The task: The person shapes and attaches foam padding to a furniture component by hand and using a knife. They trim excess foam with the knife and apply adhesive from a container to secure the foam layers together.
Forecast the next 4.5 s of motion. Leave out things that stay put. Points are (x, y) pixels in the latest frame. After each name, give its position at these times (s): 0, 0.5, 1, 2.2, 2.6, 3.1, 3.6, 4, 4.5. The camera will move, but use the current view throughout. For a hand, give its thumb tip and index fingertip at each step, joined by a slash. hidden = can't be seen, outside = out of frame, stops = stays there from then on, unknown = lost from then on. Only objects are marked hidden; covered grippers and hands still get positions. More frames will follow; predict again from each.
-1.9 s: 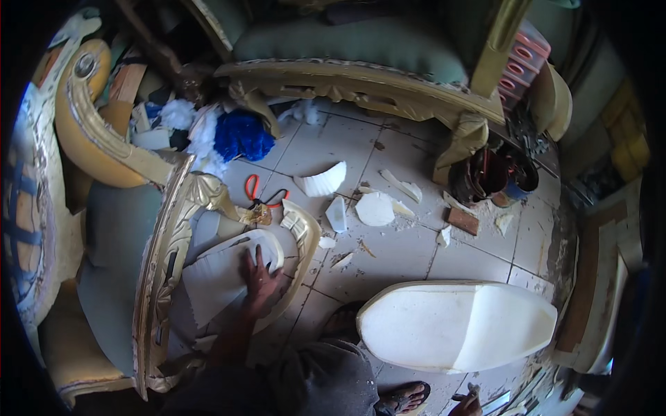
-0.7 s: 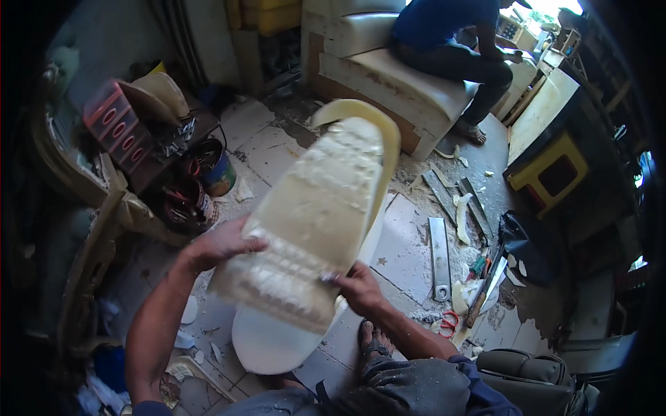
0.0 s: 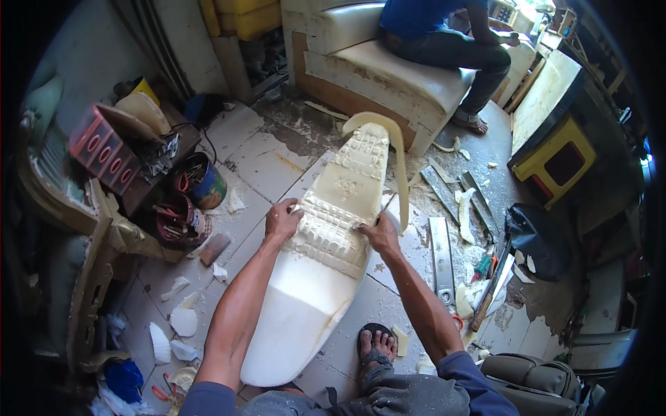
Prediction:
ribbed tapered foam sheet: (343, 198) (337, 197) (328, 205) (336, 203) (341, 189) (349, 188) (349, 184) (347, 190) (365, 106)
narrow yellowish foam strip: (402, 177) (391, 185) (382, 194) (390, 189) (392, 175) (400, 173) (403, 180) (399, 187) (439, 76)
left hand: (303, 212)/(295, 202) (292, 216)/(286, 207) (279, 227)/(275, 219) (287, 215)/(283, 206) (296, 202)/(293, 195) (302, 195)/(299, 188) (300, 195)/(295, 189) (297, 213)/(290, 201) (301, 153)/(293, 135)
right hand: (358, 226)/(368, 215) (350, 229)/(368, 214) (342, 238)/(366, 224) (351, 233)/(369, 217) (359, 218)/(375, 203) (369, 214)/(380, 205) (369, 215)/(376, 209) (358, 232)/(372, 217) (375, 180)/(400, 152)

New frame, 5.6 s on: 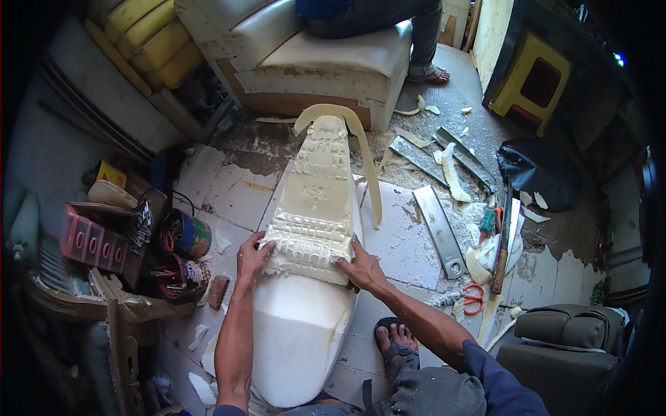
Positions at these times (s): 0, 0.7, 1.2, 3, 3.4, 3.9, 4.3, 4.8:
ribbed tapered foam sheet: (315, 203) (309, 213) (303, 216) (295, 205) (297, 195) (284, 202) (288, 239) (283, 262)
narrow yellowish foam strip: (370, 175) (348, 202) (324, 212) (313, 212) (312, 196) (329, 192) (190, 214) (233, 178)
left hand: (274, 243)/(263, 233) (324, 229)/(317, 198) unknown
right hand: (335, 260)/(352, 241) (326, 286)/(344, 257) (337, 278)/(346, 258) (334, 241)/(338, 223) (333, 222)/(337, 206) (330, 220)/(328, 192) (342, 246)/(333, 221) (356, 279)/(353, 259)

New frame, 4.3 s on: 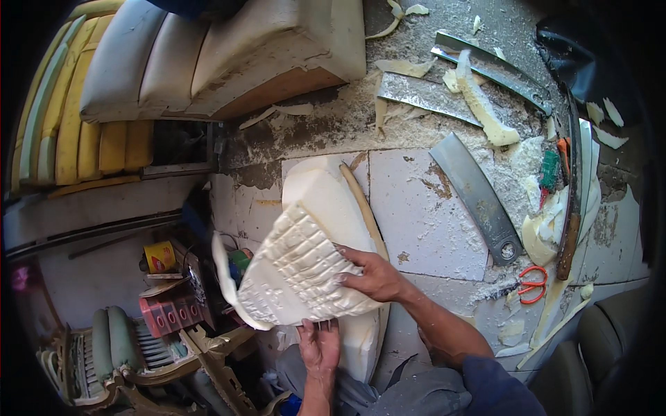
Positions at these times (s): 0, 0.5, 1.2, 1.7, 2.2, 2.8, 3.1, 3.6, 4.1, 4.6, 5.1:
ribbed tapered foam sheet: (297, 272) (299, 293) (319, 379) (332, 378) (295, 346) hidden hidden hidden outside stops
small oval foam piece: hidden hidden hidden hidden (592, 202) (606, 215) (615, 257) (532, 337) (514, 306) (525, 326) (466, 328)
narrow yellowish foam strip: (222, 265) (242, 208) (286, 234) (483, 247) (514, 203) stops
orange-handled pliers: (563, 158) (563, 158) (563, 158) (563, 158) (563, 158) (563, 158) (555, 205) (512, 308) hidden hidden hidden
left hand: (299, 322)/(300, 304) (298, 321)/(283, 304) (327, 370)/(330, 345) (286, 409)/(293, 397) (271, 399)/(272, 387) (270, 405)/(273, 404) (265, 401)/(263, 398) (484, 316)/(482, 270) (511, 299)/(516, 285) (503, 309)/(530, 288) (428, 313)/(433, 263)
right hand: (336, 284)/(326, 248) (373, 299)/(372, 267) (318, 325)/(295, 261) (539, 153)/(536, 141) (593, 195)/(602, 188) (628, 198)/(631, 187) unknown

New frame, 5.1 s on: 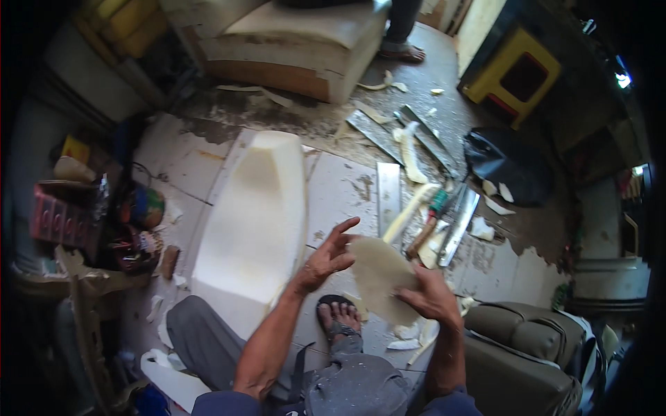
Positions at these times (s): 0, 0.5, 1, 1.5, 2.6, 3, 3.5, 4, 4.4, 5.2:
small oval foam piece: (383, 279) (252, 202) (256, 200) (259, 201) (255, 204) (253, 205) (245, 200) (263, 198) (267, 198) (253, 197)
left hand: (355, 258)/(358, 228) (226, 192)/(220, 186) (251, 196)/(232, 172) (265, 199)/(239, 175) (252, 202)/(236, 179) (245, 202)/(231, 180) (213, 182)/(211, 183) (256, 195)/(248, 170) unknown
right hand: (398, 292)/(397, 270) (275, 208)/(285, 206) (278, 206)/(287, 209) (277, 205)/(292, 193) (280, 202)/(287, 200) (260, 206)/(273, 188) (277, 200)/(287, 197) (291, 203)/(297, 199) (299, 205)/(302, 204) (275, 181)/(281, 174)

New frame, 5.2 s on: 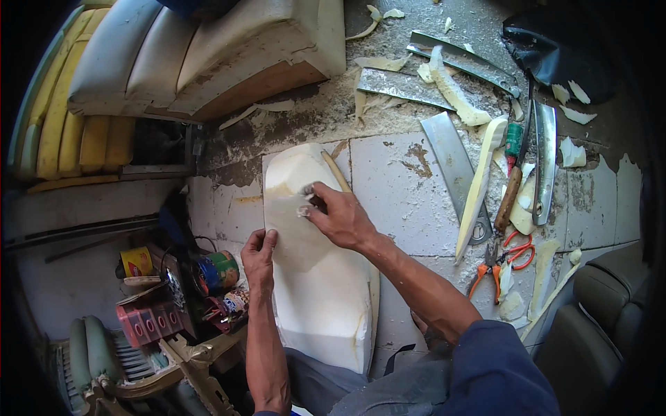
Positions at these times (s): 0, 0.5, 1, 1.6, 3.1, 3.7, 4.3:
ribbed tapered foam sheet: hidden hidden hidden (309, 404) (294, 399) (299, 384) (299, 384)
small oval foam piece: (299, 233) (291, 244) (238, 314) outside outside stops
long curved foam offcut: hidden hidden hidden hidden outside (391, 412) (337, 413)
left hand: (274, 232)/(273, 228) (274, 254)/(272, 253) (232, 339)/(232, 334) outside outside (382, 404)/(369, 407) outside
right hand: (307, 215)/(312, 200) (356, 257)/(354, 243) (517, 283)/(539, 264) (344, 295)/(324, 280) (317, 280)/(302, 257) (316, 279)/(301, 259) (325, 282)/(307, 266)

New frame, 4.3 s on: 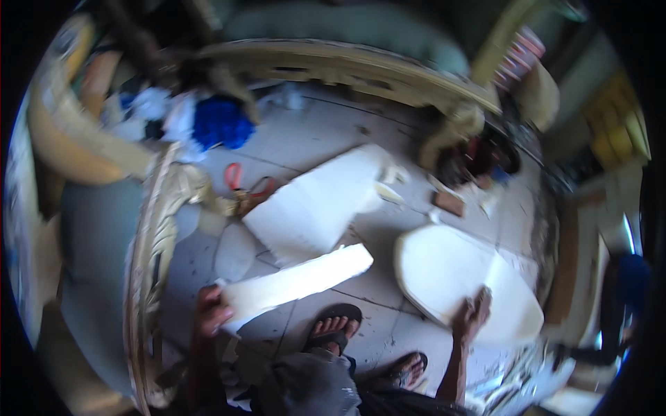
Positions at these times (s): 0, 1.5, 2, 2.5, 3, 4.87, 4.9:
large white foam seat: (468, 286) (487, 304) (446, 303) (439, 311) (464, 323) (474, 311) (474, 310)
long curved foam offcut: (297, 281) (475, 385) (490, 398) stops
wide flat steel blade: (495, 386) (495, 386) (495, 386) (490, 385) (502, 391) (498, 340) (498, 339)
left hand: (229, 307)/(228, 294) (504, 237)/(503, 226) (378, 280)/(362, 279) (370, 321)/(353, 308) (485, 318)/(503, 305) (484, 331)/(499, 314) (485, 330)/(499, 313)
right hand: (466, 299)/(480, 287) (493, 384)/(500, 386) (443, 349)/(452, 351) (461, 380)/(471, 387) (477, 390)/(476, 393) (478, 348)/(473, 343) (478, 348)/(475, 343)

